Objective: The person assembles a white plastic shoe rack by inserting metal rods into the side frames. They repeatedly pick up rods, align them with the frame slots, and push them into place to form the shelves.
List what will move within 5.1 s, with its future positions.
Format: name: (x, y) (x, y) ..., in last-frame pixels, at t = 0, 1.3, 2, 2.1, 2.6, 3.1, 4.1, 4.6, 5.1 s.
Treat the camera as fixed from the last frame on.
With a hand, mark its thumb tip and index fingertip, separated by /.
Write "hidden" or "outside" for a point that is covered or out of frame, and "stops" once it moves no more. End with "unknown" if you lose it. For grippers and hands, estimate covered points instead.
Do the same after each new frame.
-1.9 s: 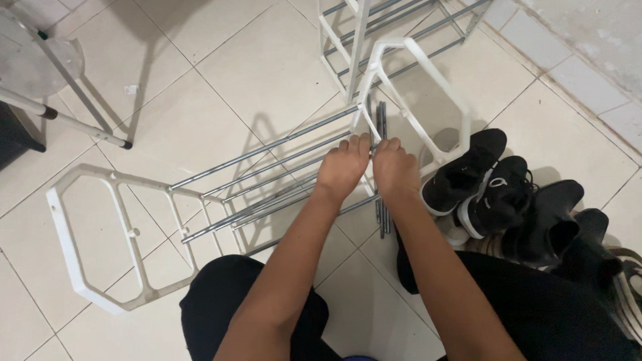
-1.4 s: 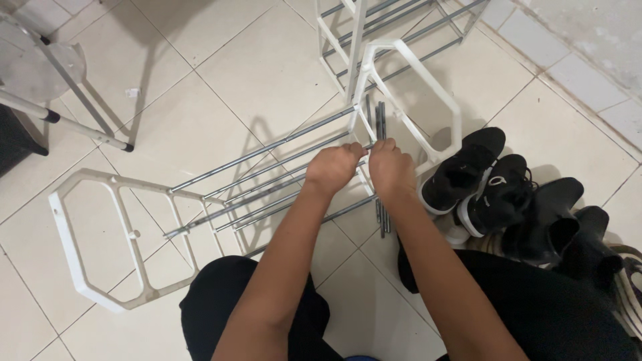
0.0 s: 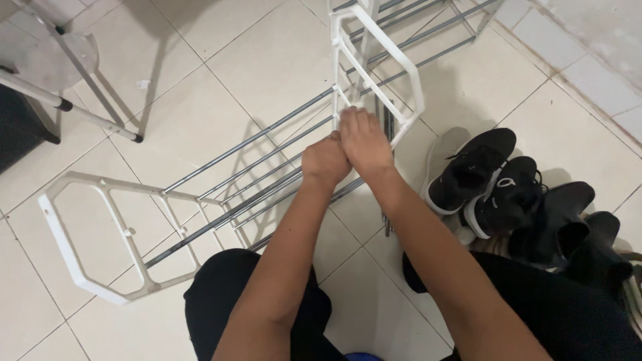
white plastic shoe rack with metal rods: (256, 175) (262, 165) (262, 165) (262, 165) (262, 165) (262, 165) (262, 165) (265, 171) (290, 213)
gray metal rod: (251, 201) (430, 190) (411, 168) (401, 168) (389, 168) (384, 166) hidden hidden hidden
left hand: (345, 151)/(335, 146) (413, 212)/(399, 193) (393, 203)/(394, 187) (390, 201)/(389, 186) (359, 196)/(347, 169) (364, 198)/(357, 183) (250, 186)/(238, 176) (215, 216)/(166, 211) (169, 214)/(172, 219)
right hand: (344, 133)/(350, 112) (451, 181)/(466, 167) (399, 191)/(402, 187) (393, 190)/(397, 189) (386, 190)/(392, 189) (375, 187)/(384, 184) (320, 159)/(324, 143) (346, 157)/(348, 132) (358, 218)/(379, 202)

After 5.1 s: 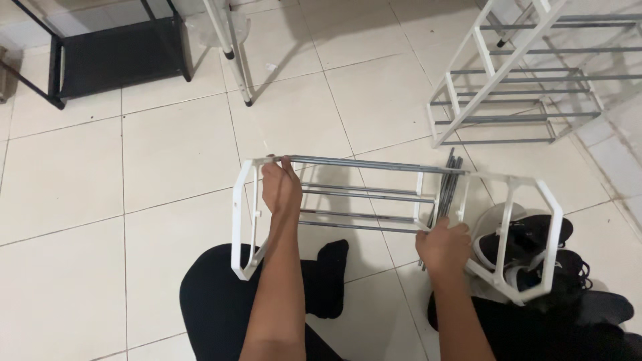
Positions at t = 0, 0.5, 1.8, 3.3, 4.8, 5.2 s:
white plastic shoe rack with metal rods: (371, 201) (394, 241) (436, 266) (402, 238) (383, 220) (381, 218)
gray metal rod: (371, 165) (406, 198) (476, 238) (415, 203) (391, 186) (388, 184)
left hand: (285, 158)/(279, 165) (302, 158)/(297, 165) (368, 153)/(359, 162) (312, 154)/(316, 158) (300, 165)/(301, 154) (301, 163)/(300, 149)
right hand: (420, 233)/(442, 227) (382, 198)/(389, 185) (372, 172)/(381, 167) (388, 196)/(407, 200) (416, 198)/(416, 191) (414, 197)/(413, 191)

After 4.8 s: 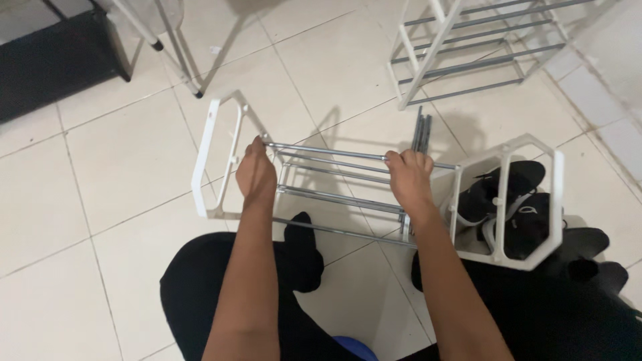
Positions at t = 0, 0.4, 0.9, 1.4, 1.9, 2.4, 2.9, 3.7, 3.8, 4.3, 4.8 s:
gray metal rod: (361, 155) (358, 154) (355, 154) (359, 155) (363, 149) (364, 151) (358, 158) (355, 166) stops
left hand: (258, 152)/(258, 140) (258, 150)/(256, 135) (268, 151)/(255, 140) (286, 161)/(253, 139) (380, 165)/(380, 137) (453, 171)/(453, 166) (461, 171)/(440, 176) (452, 169)/(444, 169) (454, 169)/(445, 170) (453, 166)/(448, 165) (458, 168)/(441, 170)
right hand: (387, 165)/(386, 157) (385, 164)/(384, 158) (383, 164)/(382, 157) (394, 173)/(406, 156) (446, 169)/(455, 168) (471, 162)/(482, 169) (467, 162)/(473, 168) (468, 159)/(472, 164) (468, 159)/(472, 162) (468, 159)/(470, 162) (466, 161)/(469, 166)

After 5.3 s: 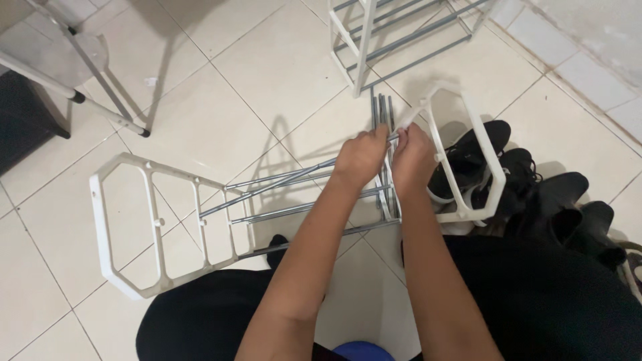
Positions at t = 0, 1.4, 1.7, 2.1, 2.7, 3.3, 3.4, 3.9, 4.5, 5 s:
white plastic shoe rack with metal rods: (301, 203) (265, 187) (269, 186) (261, 175) stops
gray metal rod: (301, 175) (269, 187) (276, 188) (296, 195) (332, 200) (410, 177) (414, 174) (395, 155) stops
left hand: (384, 148)/(380, 140) (298, 189)/(286, 180) (286, 197)/(277, 193) (305, 208)/(302, 201) (353, 213)/(352, 205) (421, 186)/(415, 176) (426, 181)/(419, 171) (407, 157)/(398, 152) (391, 194)/(389, 186) (372, 194)/(365, 174)
right hand: (403, 133)/(403, 128) (319, 183)/(323, 176) (318, 194)/(330, 188) (334, 203)/(352, 201) (386, 214)/(384, 205) (426, 187)/(429, 180) (424, 191)/(426, 179) (400, 207)/(405, 199) (391, 199)/(394, 194) (385, 188)/(389, 188)

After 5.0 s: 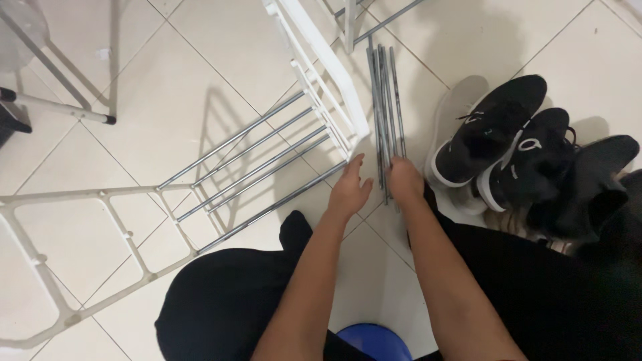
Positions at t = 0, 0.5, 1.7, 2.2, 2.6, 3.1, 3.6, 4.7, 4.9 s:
white plastic shoe rack with metal rods: (231, 170) (231, 170) (231, 170) (231, 170) (250, 180) (235, 202) (275, 216) (240, 264) (258, 269)
left hand: (371, 180)/(362, 156) (367, 186)/(359, 174) (351, 197)/(354, 188) (270, 237)/(259, 237) (219, 244)/(210, 246) (160, 247)/(153, 239) (141, 224)/(155, 226) (121, 267)/(141, 276) (152, 259)/(164, 265)
right hand: (388, 168)/(392, 167) (374, 166)/(380, 165) (354, 193)/(356, 173) (308, 219)/(294, 190) (303, 217)/(294, 198) (276, 211)/(287, 204) (283, 206)/(303, 189) (240, 262)/(250, 248) (228, 276)/(232, 262)

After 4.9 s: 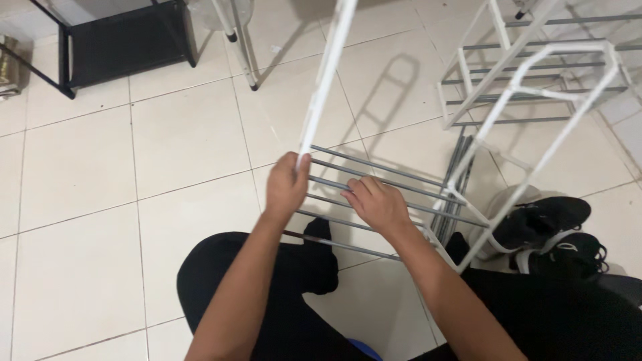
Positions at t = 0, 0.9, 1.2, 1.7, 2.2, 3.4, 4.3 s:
white plastic shoe rack with metal rods: (391, 186) (418, 191) (408, 186) (413, 193) (410, 190) (405, 184) (411, 197)
left hand: (308, 155)/(301, 167) (343, 161)/(341, 170) (335, 153)/(334, 165) (337, 160)/(336, 169) (334, 156)/(332, 170) (331, 152)/(330, 168) (326, 153)/(329, 171)
right hand: (343, 195)/(352, 187) (346, 178)/(354, 195) (341, 183)/(352, 180) (346, 180)/(355, 198) (341, 180)/(350, 193) (335, 181)/(345, 184) (328, 175)/(335, 186)

